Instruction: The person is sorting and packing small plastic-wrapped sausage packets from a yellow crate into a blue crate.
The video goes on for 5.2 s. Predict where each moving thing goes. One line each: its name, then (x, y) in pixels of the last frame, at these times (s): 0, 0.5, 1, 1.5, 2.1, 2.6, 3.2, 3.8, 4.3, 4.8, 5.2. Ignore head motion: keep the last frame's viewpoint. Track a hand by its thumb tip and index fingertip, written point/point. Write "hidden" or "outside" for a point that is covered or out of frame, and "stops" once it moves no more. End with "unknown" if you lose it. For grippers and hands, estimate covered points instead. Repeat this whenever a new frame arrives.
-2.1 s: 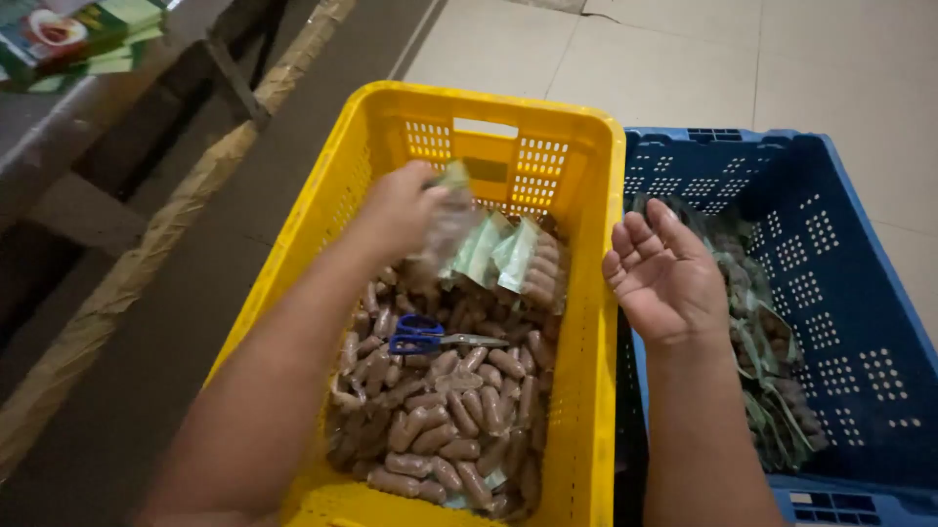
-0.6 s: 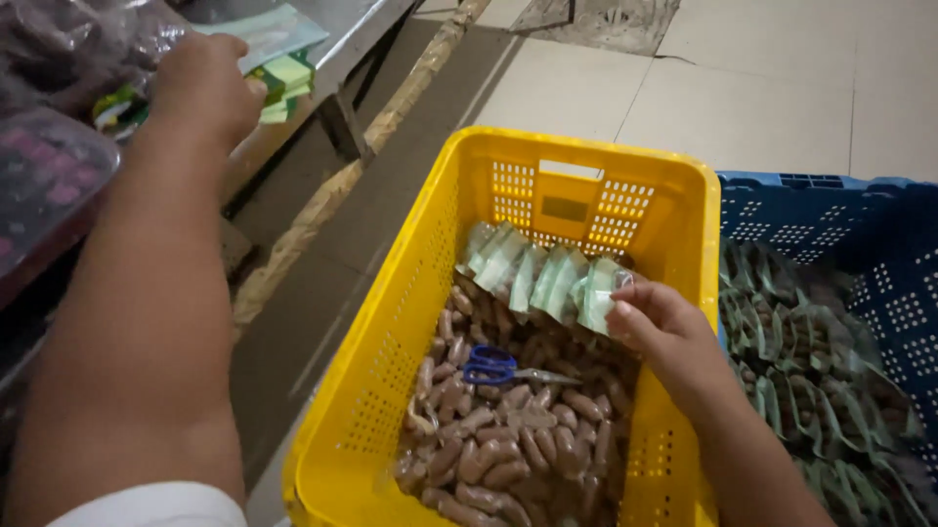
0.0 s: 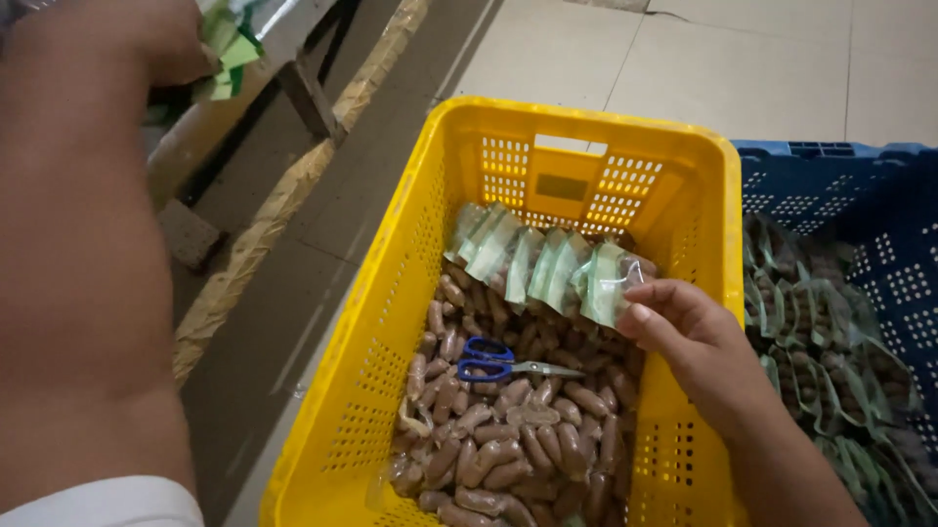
stack of green printed pouches: hidden hidden (487, 474) outside stops
green printed pouch: hidden hidden (71, 215) (71, 215) (61, 194) (125, 169) (578, 337) (610, 333) (622, 367) (625, 351) (631, 335)
left hand: (165, 53)/(159, 30) (76, 80)/(68, 61) (448, 496)/(444, 458) (257, 210)/(220, 141) (71, 229)/(29, 209) (133, 188)/(109, 189) (494, 267)/(507, 276) (536, 290)/(533, 278) (621, 365)/(619, 355) (589, 482)/(584, 446) (554, 420)/(555, 398)
right hand: (631, 310)/(621, 303) (639, 306)/(630, 286) (638, 307)/(633, 289) (635, 309)/(625, 301) (636, 309)/(627, 300) (633, 311)/(621, 302) (640, 339)/(598, 298) (641, 313)/(632, 321) (631, 325)/(637, 359) (666, 328)/(631, 297) (656, 311)/(654, 264)

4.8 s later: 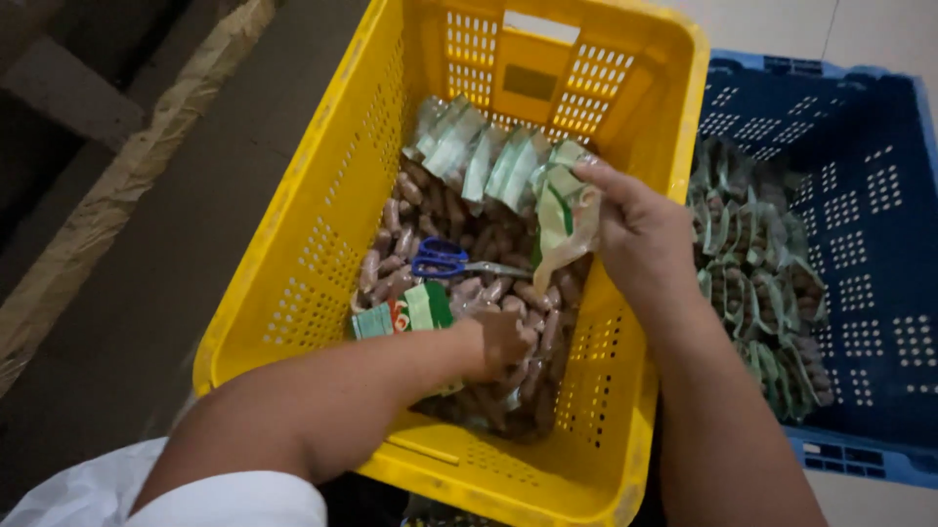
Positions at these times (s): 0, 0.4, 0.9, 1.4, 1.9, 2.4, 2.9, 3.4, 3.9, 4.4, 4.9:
green printed pouch: (564, 222) (571, 208) (561, 212) (561, 217) (571, 233) (561, 223) (559, 173) (566, 184) (612, 149) (621, 144) (606, 169)
small brown sausage: hidden hidden (494, 214) (541, 208) (561, 246) (555, 232) hidden hidden hidden hidden hidden
left hand: (527, 366)/(527, 337) (496, 298)/(500, 282) (485, 228)/(499, 212) (525, 211)/(534, 191) (537, 240)/(540, 237) (514, 212)/(513, 213) (533, 203)/(518, 180) (510, 211)/(499, 220) (463, 27)/outside (523, 134)/(546, 73) (567, 178)/(567, 156)
right hand: (604, 203)/(575, 167) (598, 186)/(600, 137) (583, 191)/(582, 154) (579, 197)/(576, 164) (582, 189)/(565, 170) (621, 179)/(651, 106) (574, 193)/(569, 176) (570, 187)/(573, 183) (620, 161)/(609, 160) (613, 166)/(608, 136) (605, 184)/(603, 160)

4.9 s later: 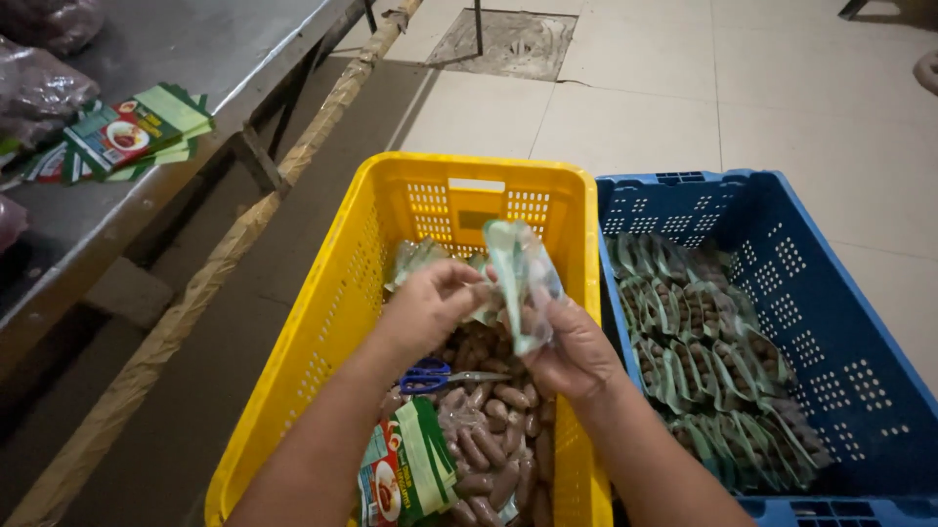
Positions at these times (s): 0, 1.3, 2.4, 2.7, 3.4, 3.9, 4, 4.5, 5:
green printed pouch: (520, 284) (511, 294) (501, 282) (491, 298) (529, 274) (518, 281) (515, 285) (497, 303) (524, 287)
small brown sausage: hidden hidden hidden (461, 284) (540, 272) (528, 283) (523, 285) hidden hidden
small brown sausage: hidden hidden hidden hidden hidden hidden (470, 353) (492, 282) (535, 264)
left hand: (486, 297)/(486, 281) (484, 309)/(471, 313) (436, 295)/(434, 285) (456, 290)/(439, 274) (461, 307)/(465, 291) (494, 417)/(494, 389) (472, 359)/(465, 360) (466, 292)/(460, 275) (489, 263)/(466, 250)
right hand: (524, 295)/(519, 277) (514, 283)/(505, 290) (554, 254)/(502, 256) (513, 278)/(487, 271) (576, 255)/(523, 243) (573, 258)/(516, 254) (570, 258)/(514, 256) (531, 271)/(494, 268) (556, 252)/(517, 255)

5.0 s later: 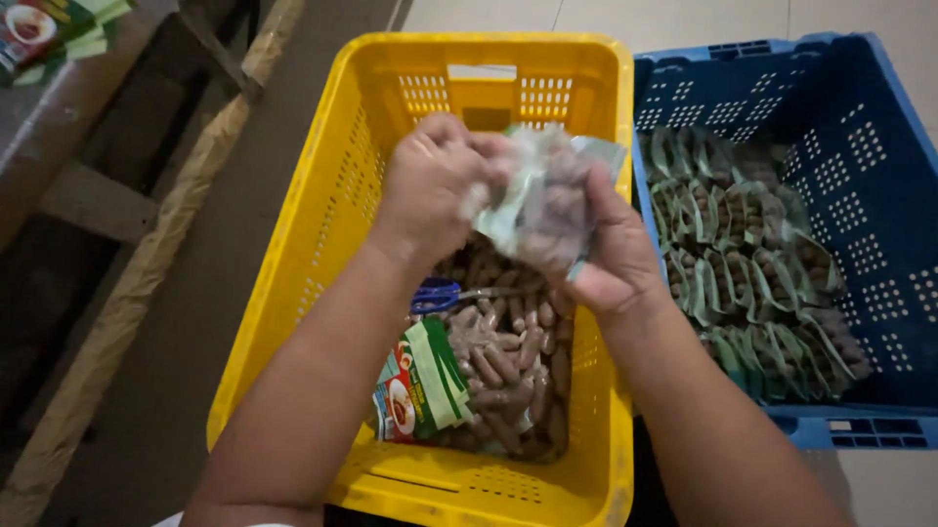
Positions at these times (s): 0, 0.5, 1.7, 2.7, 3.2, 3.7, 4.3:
green printed pouch: (545, 198) (558, 182) (523, 226) (533, 196) (539, 200) (608, 155) (546, 199)
left hand: (502, 170)/(472, 154) (535, 344)/(522, 345) (498, 223)/(482, 217) (126, 449)/(94, 436) unknown
right hand: (587, 151)/(537, 159) (610, 145)/(572, 148) (528, 199)/(507, 198) (597, 151)/(549, 152) (575, 171)/(552, 171) (646, 125)/(613, 126) (578, 154)/(550, 163)

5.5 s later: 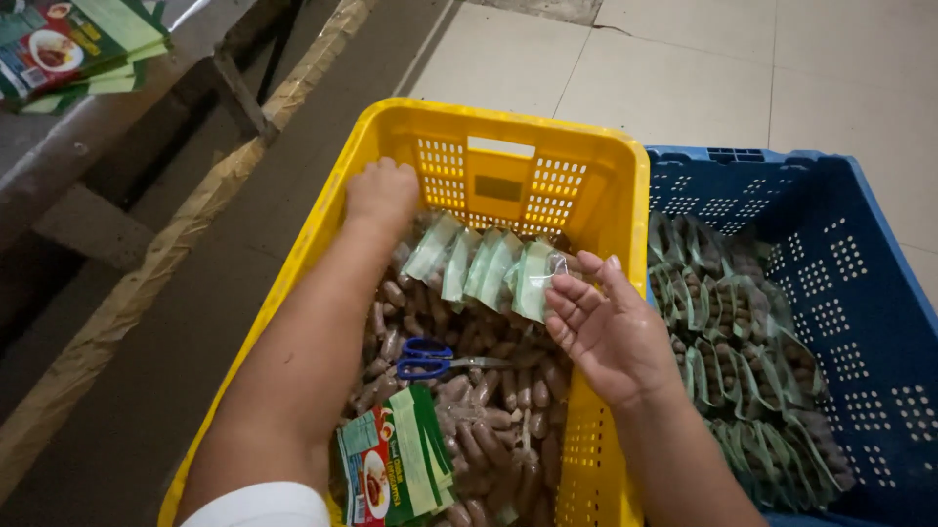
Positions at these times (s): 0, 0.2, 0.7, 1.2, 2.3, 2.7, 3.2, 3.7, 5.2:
green printed pouch: hidden hidden (396, 457) (392, 455) (524, 300) (535, 339) (524, 310) (531, 317) (503, 309)
left hand: (403, 183)/(399, 182) (420, 242)/(416, 250) (404, 398)/(409, 378) (382, 441)/(409, 376) (547, 330)/(511, 303) (552, 343)/(540, 321) (524, 300)/(518, 307) (501, 447)/(484, 440) (488, 316)/(472, 319)
right hand: (616, 259)/(582, 259) (611, 262)/(580, 260) (593, 262)/(573, 256) (581, 268)/(569, 258) (535, 296)/(535, 305) (537, 287)/(535, 314) (561, 279)/(557, 308) (564, 297)/(552, 279) (569, 278)/(572, 255)

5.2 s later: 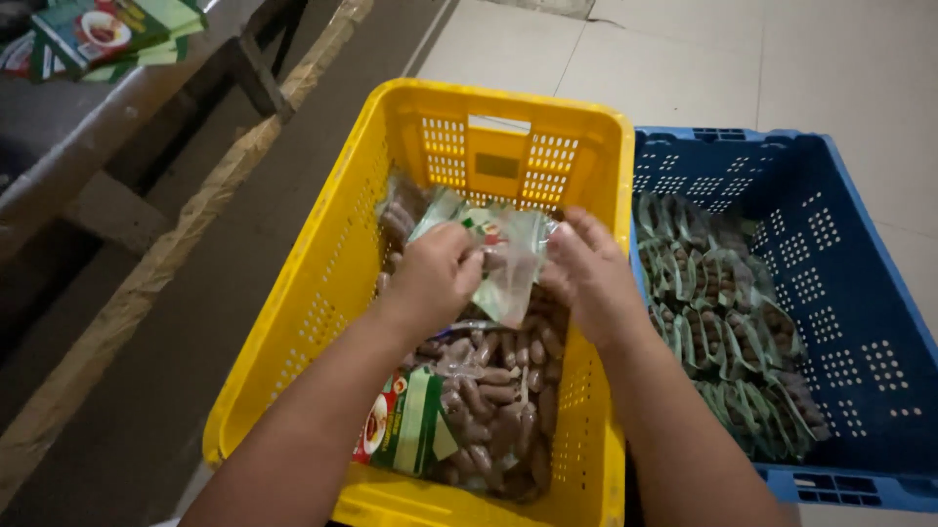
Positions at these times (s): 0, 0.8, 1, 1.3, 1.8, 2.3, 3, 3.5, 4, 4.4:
green printed pouch: (501, 261) (535, 245) (532, 254) (524, 265) (517, 254) (534, 244) (542, 223) (530, 240) (527, 251) (513, 266)
small brown sausage: (495, 258) (496, 277) (533, 258) (512, 265) (533, 255) (551, 251) (550, 257) (538, 276) (534, 283) (517, 312)
sausage with trailing clear casing: hidden hidden hidden hidden hidden hidden (492, 309) (429, 230) (443, 236) (469, 256)
left hand: (488, 265)/(474, 269) (488, 240)/(463, 254) (510, 262)/(495, 229) (517, 273)/(507, 267) (512, 259)/(502, 268) (459, 275)/(432, 263) (480, 314)/(469, 316) (434, 235)/(434, 195) (451, 230)/(448, 221) (502, 260)/(485, 262)
right hand: (560, 225)/(564, 210) (555, 227)/(546, 229) (546, 227)/(547, 232) (529, 236)/(539, 238) (538, 235)/(539, 233) (562, 232)/(556, 220) (563, 224)/(560, 210) (569, 200)/(541, 203) (567, 222)/(545, 221) (542, 242)/(523, 243)

